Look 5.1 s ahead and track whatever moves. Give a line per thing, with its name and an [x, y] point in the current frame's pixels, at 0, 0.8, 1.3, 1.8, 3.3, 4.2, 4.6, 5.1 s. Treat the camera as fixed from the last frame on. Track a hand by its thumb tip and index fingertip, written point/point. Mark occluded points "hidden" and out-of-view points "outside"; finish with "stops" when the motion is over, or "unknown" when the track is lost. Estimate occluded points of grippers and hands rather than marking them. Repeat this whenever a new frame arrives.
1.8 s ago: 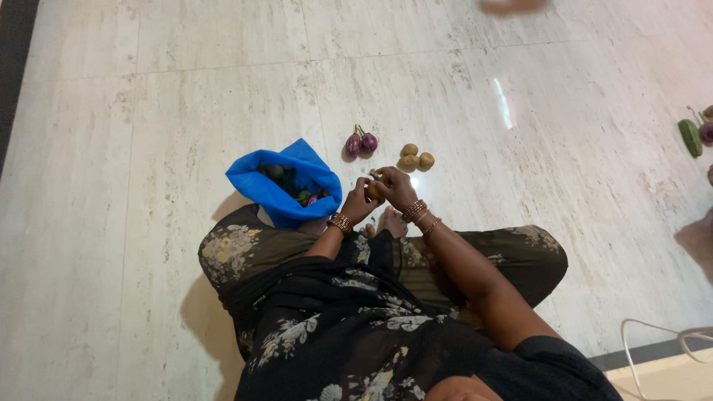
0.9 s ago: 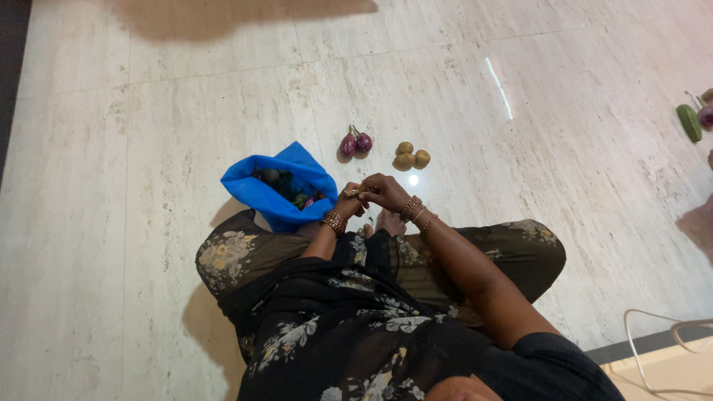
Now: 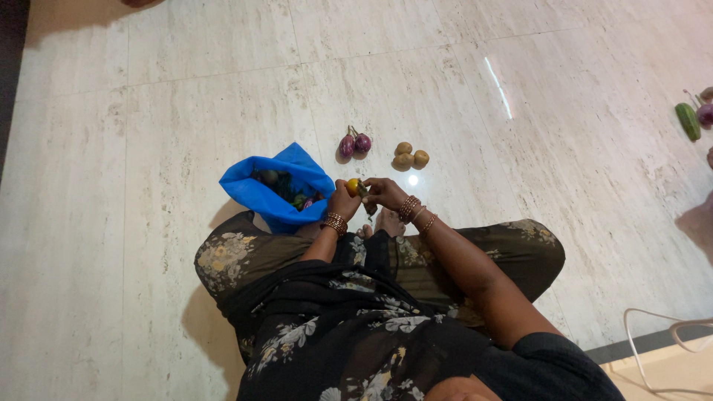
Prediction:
orange-green tomato: [353, 186] [362, 189] [360, 191] [364, 188] [362, 193] [360, 193] [363, 193] [390, 165]
small folded greenish cloth: [363, 192] [366, 178] [360, 181] [371, 176] [369, 183] [366, 184] [371, 184] [397, 154]
left hand: [367, 190]/[347, 176] [381, 190]/[363, 176] [376, 191]/[361, 176] [376, 194]/[359, 174] [375, 201]/[360, 180] [370, 202]/[355, 184] [372, 199]/[356, 180] [372, 205]/[356, 186]
right hand: [365, 201]/[359, 190] [370, 185]/[373, 182] [366, 186]/[368, 182] [374, 179]/[376, 180] [372, 188]/[374, 185] [370, 189]/[374, 186] [373, 187]/[372, 185] [387, 164]/[394, 155]

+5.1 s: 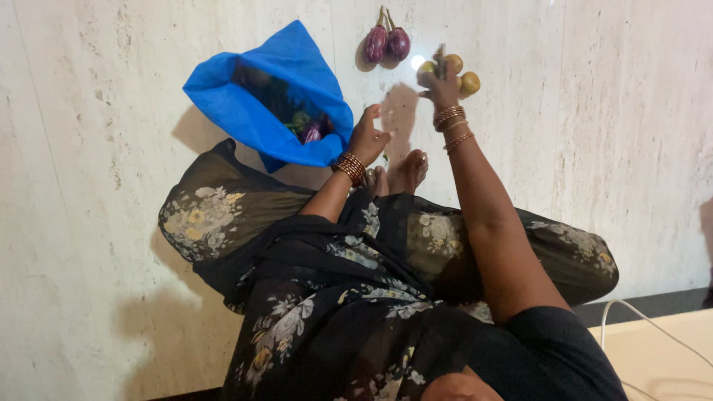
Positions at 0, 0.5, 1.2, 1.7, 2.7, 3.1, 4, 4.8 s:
orange-green tomato: [427, 74] [421, 92] [439, 73] stops
small folded greenish cloth: [440, 61] [435, 76] [408, 80] [429, 81] [383, 103] [425, 62] [353, 44] [320, 38]
striped purple eggplant: [375, 43] [375, 43] [375, 43] [375, 43] [375, 43] [375, 43] [353, 55] [319, 20]
small round purple eggplant: [398, 43] [398, 43] [398, 43] [398, 43] [398, 43] [398, 43] [375, 37] hidden
small brown potato: [452, 63] [452, 63] [452, 63] [453, 67] [471, 85] stops
small brown potato: [469, 82] [469, 82] [469, 82] [476, 85] [487, 101] stops
left hand: [393, 133]/[379, 102] [400, 154]/[394, 139] [395, 157]/[389, 146] [392, 158]/[386, 147] [392, 156]/[386, 145] [391, 162]/[385, 150] [387, 168]/[391, 159] [397, 165]/[397, 154]
right hand: [424, 74]/[434, 60] [423, 77]/[425, 87] [408, 82]/[416, 87] [427, 90]/[436, 72] [391, 103]/[392, 90] [426, 65]/[434, 58] [352, 56]/[356, 36] [326, 46]/[325, 9]

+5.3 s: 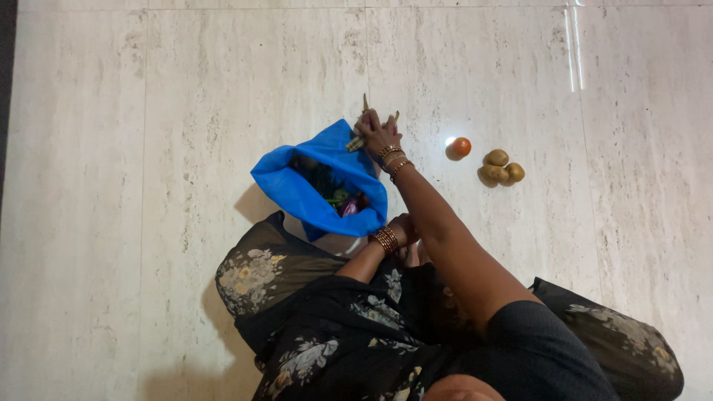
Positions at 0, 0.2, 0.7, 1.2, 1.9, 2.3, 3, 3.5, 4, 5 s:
small folded greenish cloth: [355, 143] [360, 137] [475, 132] [474, 188] [474, 190] [486, 172] [474, 177] [477, 176] [466, 177] [470, 177]
large long-stemmed purple eggplant: [350, 207] [350, 207] [350, 207] [343, 187] [332, 157] [454, 177] [459, 182] stops
left hand: [432, 227]/[427, 222] [430, 226]/[430, 217] [356, 179]/[350, 178] [397, 210]/[381, 184] [349, 158]/[324, 146] [446, 166]/[451, 155] [450, 161]/[465, 163] [454, 164]/[464, 168] [452, 163]/[463, 167] [459, 165]/[463, 163]
right hand: [365, 140]/[356, 124] [367, 139]/[359, 122] [467, 147]/[461, 141] [469, 200]/[468, 192] [474, 192]/[480, 173] [481, 176]/[484, 162] [474, 179]/[474, 174] [478, 178]/[476, 173] [472, 184]/[470, 176] [473, 183]/[473, 174]

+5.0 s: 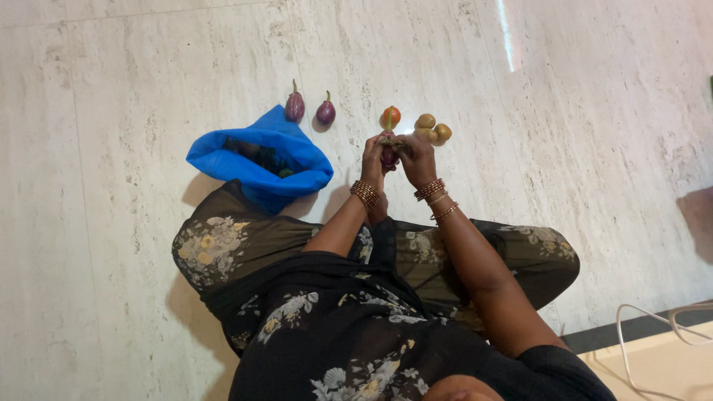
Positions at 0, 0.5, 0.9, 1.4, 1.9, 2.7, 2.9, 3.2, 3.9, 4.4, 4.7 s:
small folded greenish cloth: [393, 143] [398, 141] [411, 134] [392, 151] [408, 136] [399, 131] [401, 129] [384, 140] [388, 135] [382, 154] [390, 155]
large long-stemmed purple eggplant: [388, 153] [390, 155] [402, 158] [384, 155] [398, 159] [391, 155] [391, 154] [377, 156] [386, 164] [380, 167] [388, 170]
left hand: [382, 134]/[387, 133] [383, 137]/[390, 136] [401, 146]/[402, 144] [373, 134]/[383, 137] [395, 144]/[396, 148] [383, 140]/[393, 137] [387, 140]/[396, 134] [371, 131]/[379, 127] [384, 149]/[387, 141] [362, 134]/[383, 137] [379, 139]/[394, 136]
right hand: [397, 149]/[395, 140] [400, 146]/[399, 138] [410, 135]/[411, 132] [390, 155]/[390, 148] [409, 141]/[409, 136] [397, 133]/[399, 129] [399, 131]/[400, 129] [384, 143]/[387, 137] [390, 138]/[393, 133] [386, 159]/[386, 153] [390, 158]/[392, 152]

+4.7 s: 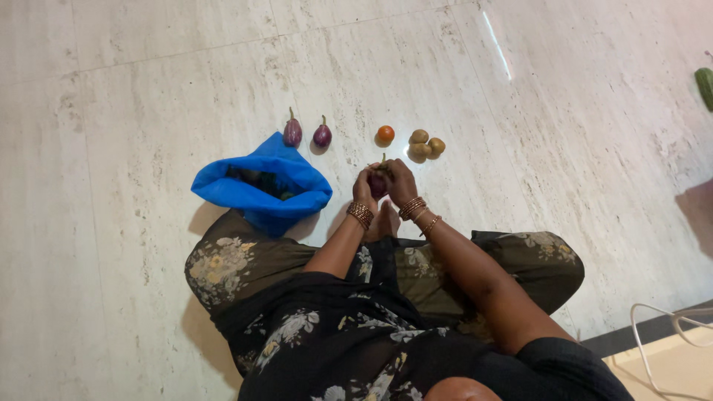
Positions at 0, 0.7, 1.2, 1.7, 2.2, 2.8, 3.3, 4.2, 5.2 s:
small folded greenish cloth: [380, 169] [371, 170] [394, 153] [376, 159] [380, 153] [384, 145] [369, 152] hidden [352, 169]
large long-stemmed purple eggplant: [378, 184] [368, 183] [384, 176] [370, 173] [375, 171] [381, 168] [372, 173] [370, 177] [353, 182]
left hand: [367, 155]/[381, 151] [353, 151]/[371, 154] [379, 161]/[385, 151] [355, 147]/[366, 146] [336, 143]/[366, 137] [375, 156]/[376, 142] [368, 160]/[372, 140] [364, 156]/[362, 144] [315, 151]/[345, 143]
right hand: [380, 172]/[382, 166] [375, 177]/[374, 168] [392, 154]/[393, 151] [377, 164]/[374, 154] [360, 182]/[353, 165] [390, 148]/[383, 144] [379, 152]/[372, 144] [374, 156]/[370, 155] [347, 186]/[340, 176]

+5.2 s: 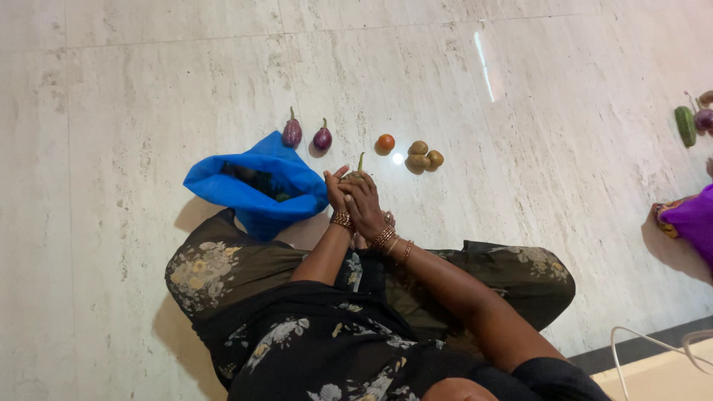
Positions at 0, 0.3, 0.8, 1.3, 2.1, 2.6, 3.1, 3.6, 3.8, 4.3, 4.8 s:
small folded greenish cloth: [352, 178] [362, 174] [378, 168] [392, 163] [388, 162] [351, 184] hidden hidden hidden [392, 167] [393, 173]
large long-stemmed purple eggplant: [352, 192] [357, 182] [366, 180] [363, 178] [380, 186] [345, 183] [378, 189] [366, 188] [364, 183] [379, 190] [372, 186]
left hand: [317, 158]/[348, 152] [325, 151]/[356, 147] [355, 155]/[368, 153] [346, 153]/[362, 149] [389, 175]/[380, 156] [340, 157]/[334, 150] [383, 172]/[379, 159] [363, 162]/[360, 157] [359, 158]/[359, 154] [378, 169]/[387, 161] [372, 166]/[384, 166]
right hand: [346, 195]/[340, 185] [355, 188]/[359, 169] [373, 172]/[372, 158] [395, 162]/[389, 157] [387, 162]/[386, 161] [363, 192]/[355, 173] [385, 165]/[371, 162] [373, 171]/[364, 162] [373, 172]/[369, 159] [398, 155]/[385, 156] [400, 152]/[385, 156]

